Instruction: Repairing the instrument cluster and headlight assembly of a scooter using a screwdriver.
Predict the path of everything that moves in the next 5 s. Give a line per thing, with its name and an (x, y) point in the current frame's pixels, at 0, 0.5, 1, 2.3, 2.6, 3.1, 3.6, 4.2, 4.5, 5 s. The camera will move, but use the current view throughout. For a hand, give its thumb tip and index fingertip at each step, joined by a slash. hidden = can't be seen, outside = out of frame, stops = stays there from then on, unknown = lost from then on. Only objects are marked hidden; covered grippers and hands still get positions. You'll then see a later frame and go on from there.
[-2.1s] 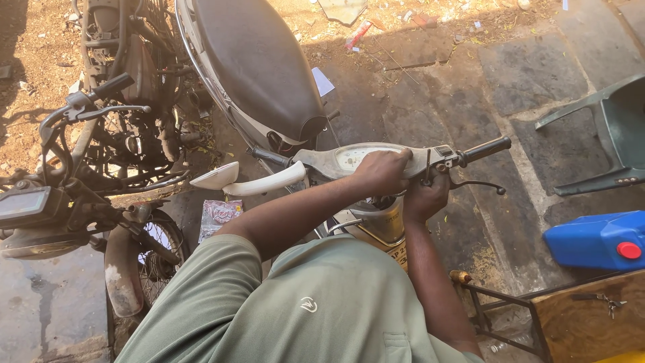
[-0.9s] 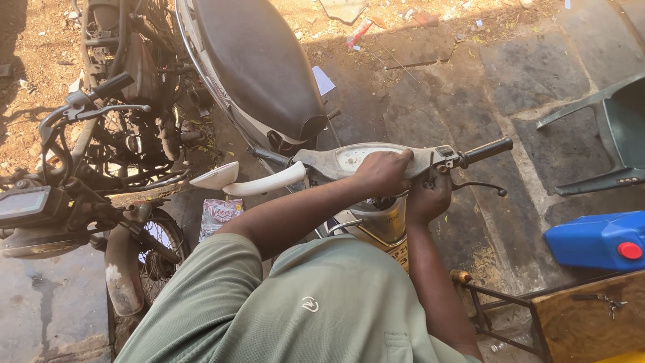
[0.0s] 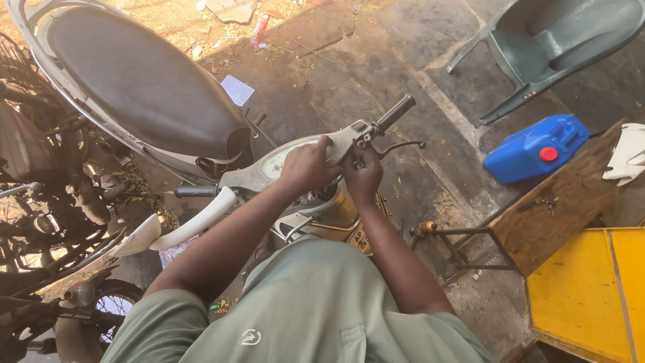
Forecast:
green-handled screwdriver: (357, 159) (324, 193) (383, 223) (353, 211) (342, 206) (343, 200) (335, 199) stops
scooter handlebar with instrument cluster: (285, 161) (293, 162) (293, 162) (300, 166) (299, 161) (294, 164) stops
left hand: (338, 172)/(327, 146) (310, 167)/(327, 177) (217, 224)/(208, 219) (251, 242)/(233, 243) (251, 239)/(234, 241) (256, 240)/(239, 236) stops
right hand: (348, 153)/(354, 152) (319, 193)/(327, 173) (388, 237)/(386, 224) (357, 219)/(355, 210) (351, 215)/(351, 209) (349, 207)/(349, 200) (336, 204)/(336, 197) stops

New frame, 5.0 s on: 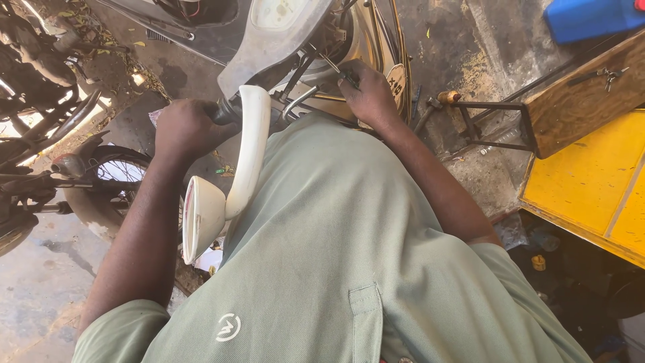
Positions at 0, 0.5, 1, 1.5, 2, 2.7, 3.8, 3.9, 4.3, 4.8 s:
green-handled screwdriver: (338, 71) (343, 82) (339, 72) (352, 68) (353, 66) (355, 65) (351, 67) (353, 63) (354, 66) (349, 75)
scooter handlebar with instrument cluster: (281, 10) (283, 9) (287, 14) outside outside outside outside outside outside outside
right hand: (342, 82)/(344, 71) (345, 75)/(337, 72) (343, 73)/(341, 64) (361, 75)/(360, 75) (357, 73)/(364, 68) (364, 71)/(365, 68) (361, 66)/(361, 65) (359, 67)/(360, 63) (374, 63)/(369, 66) (361, 85)/(361, 82)

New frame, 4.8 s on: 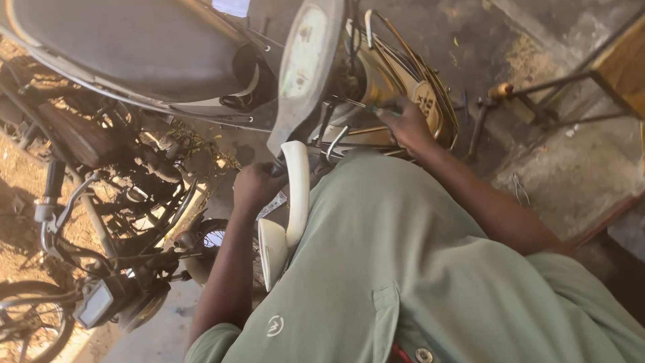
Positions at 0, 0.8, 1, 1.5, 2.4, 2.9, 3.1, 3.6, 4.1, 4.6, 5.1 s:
green-handled screwdriver: (369, 107) (373, 104) (402, 101) (278, 130) (251, 195) (251, 188) (251, 185) (251, 186) (249, 182) stops
scooter handlebar with instrument cluster: (306, 52) (309, 51) (309, 51) (309, 51) (309, 62) (306, 63) (304, 63) (304, 62) (301, 62) (300, 63) (296, 66)
left hand: (293, 175)/(278, 174) (286, 172)/(274, 176) (259, 148)/(260, 154) (261, 95)/(287, 112) (243, 153)/(244, 178) (262, 170)/(255, 165) (256, 157)/(255, 172) (253, 155)/(252, 179) stops
right hand: (381, 111)/(382, 109) (383, 112)/(383, 104) (419, 104)/(417, 98) (328, 127)/(320, 123) (337, 104)/(332, 104) (335, 85)/(330, 95) (333, 88)/(329, 99) (332, 97)/(332, 107) (330, 99)/(336, 109) (336, 96)/(336, 106) (327, 97)/(334, 105)

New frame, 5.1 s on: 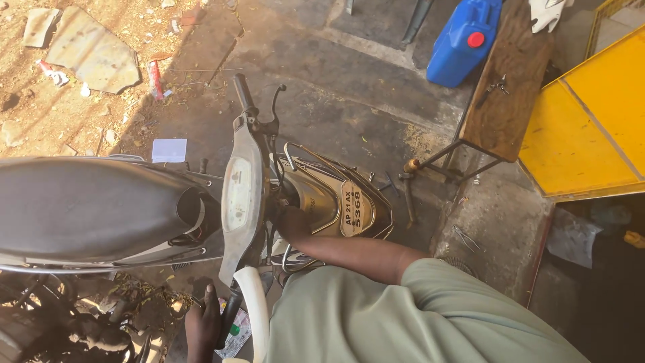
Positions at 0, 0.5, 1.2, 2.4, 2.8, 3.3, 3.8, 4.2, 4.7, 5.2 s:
green-handled screwdriver: (214, 315) (213, 315) (213, 314) (216, 309) (219, 306) (220, 303) (221, 304) (226, 309) (223, 304) (221, 302)
left hand: (211, 287)/(220, 307) (211, 288)/(219, 308) (211, 286)/(221, 307) (215, 283)/(224, 305) (217, 280)/(226, 303) (219, 280)/(228, 301) (217, 279)/(227, 297) (217, 278)/(227, 295) stops
right hand: (273, 212)/(281, 217) (275, 214)/(279, 219) (275, 212)/(281, 218) (285, 209)/(285, 213) (289, 211)/(290, 218) (292, 207)/(290, 216) (298, 205)/(295, 204) (305, 209)/(298, 201) (305, 200)/(300, 192) (303, 202)/(299, 195)

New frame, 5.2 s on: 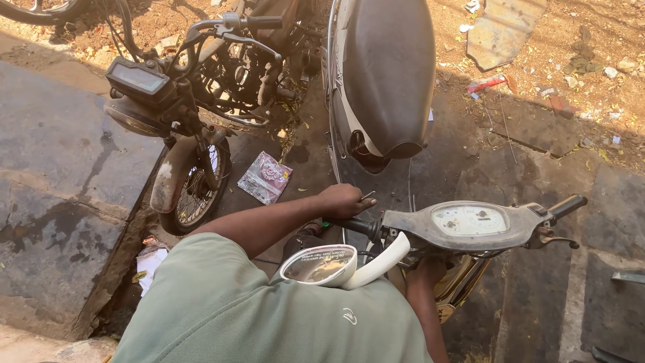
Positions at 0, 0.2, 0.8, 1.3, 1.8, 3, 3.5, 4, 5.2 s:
green-handled screwdriver: (347, 207) (346, 207) (337, 192) (329, 180) (394, 142) (566, 337) (468, 335) (469, 295) (466, 288)
scooter handlebar with instrument cluster: (469, 221) (470, 223) (466, 224) (466, 225) (466, 225) (472, 233) (447, 215) (453, 214) (449, 210)
left hand: (374, 202)/(353, 211) (374, 202)/(351, 212) (371, 202)/(348, 210) (325, 150)/(326, 171) (363, 124)/(387, 136) (456, 230)/(472, 233) (459, 235)/(464, 211) (463, 258)/(483, 232) (452, 248)/(475, 228)
right hand: (420, 260)/(426, 256) (419, 263)/(427, 256) (426, 251)/(418, 254) (437, 267)/(434, 260) (503, 265)/(505, 258) (539, 338)/(549, 326) (464, 349)/(474, 348) (468, 303)/(473, 306) (465, 294)/(469, 297)

